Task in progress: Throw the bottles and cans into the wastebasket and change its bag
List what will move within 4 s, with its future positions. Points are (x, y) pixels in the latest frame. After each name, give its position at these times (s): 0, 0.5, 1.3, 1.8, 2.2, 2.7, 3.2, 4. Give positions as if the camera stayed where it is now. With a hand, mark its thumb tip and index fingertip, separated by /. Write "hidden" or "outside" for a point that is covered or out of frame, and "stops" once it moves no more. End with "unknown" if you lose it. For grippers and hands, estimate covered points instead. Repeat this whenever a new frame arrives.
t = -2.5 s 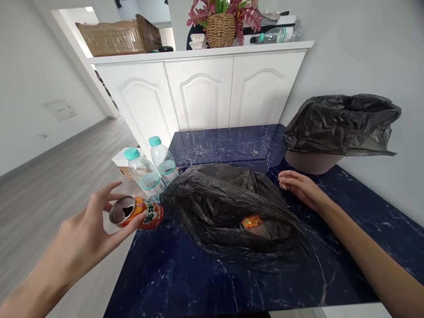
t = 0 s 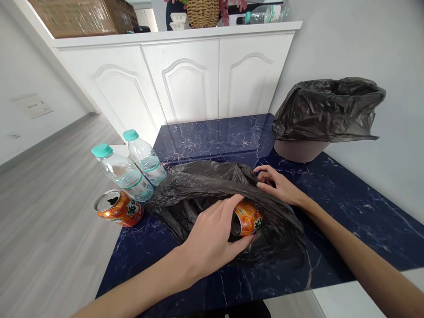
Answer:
orange soda can: (246, 218) (224, 207) (160, 189) (160, 185) (156, 186) stops
black plastic bag: (227, 208) (242, 206) (245, 196) (244, 195) (242, 195) (244, 210) (242, 237) (215, 244)
left hand: (251, 235)/(247, 199) (219, 226)/(209, 189) (164, 191)/(155, 179) (164, 187)/(155, 174) (164, 184)/(157, 169) (211, 210)/(208, 194) (238, 215)/(222, 190) (168, 225)/(175, 218)
right hand: (254, 186)/(253, 175) (263, 176)/(267, 164) (275, 168)/(282, 161) (277, 165)/(285, 158) (298, 197)/(302, 190) (300, 268)/(300, 259) (328, 268)/(315, 265) (286, 240)/(280, 226)

